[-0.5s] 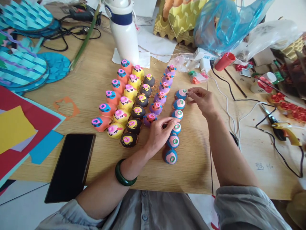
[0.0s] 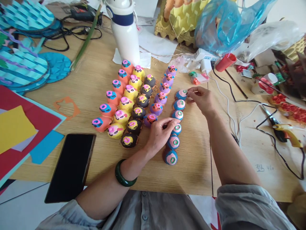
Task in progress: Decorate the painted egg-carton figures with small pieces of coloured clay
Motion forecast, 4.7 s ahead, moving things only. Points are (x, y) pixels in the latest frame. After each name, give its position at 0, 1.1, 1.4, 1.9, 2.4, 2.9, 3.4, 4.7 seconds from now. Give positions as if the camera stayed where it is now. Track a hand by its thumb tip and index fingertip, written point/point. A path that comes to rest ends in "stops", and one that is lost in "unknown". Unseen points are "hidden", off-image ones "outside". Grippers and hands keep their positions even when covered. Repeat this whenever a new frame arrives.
left hand: (178, 120)/(181, 122) (179, 122)/(183, 104) (181, 122)/(190, 115) (183, 125)/(187, 121) (184, 126)/(189, 122) (182, 124)/(185, 123) (177, 119)/(179, 120) (175, 116)/(180, 114)
right hand: (185, 92)/(189, 93) (176, 127)/(176, 123) (181, 128)/(180, 127) (186, 124)/(182, 132) (186, 123)/(183, 135) (185, 125)/(181, 130) (186, 123)/(184, 124) (190, 122)/(185, 119)

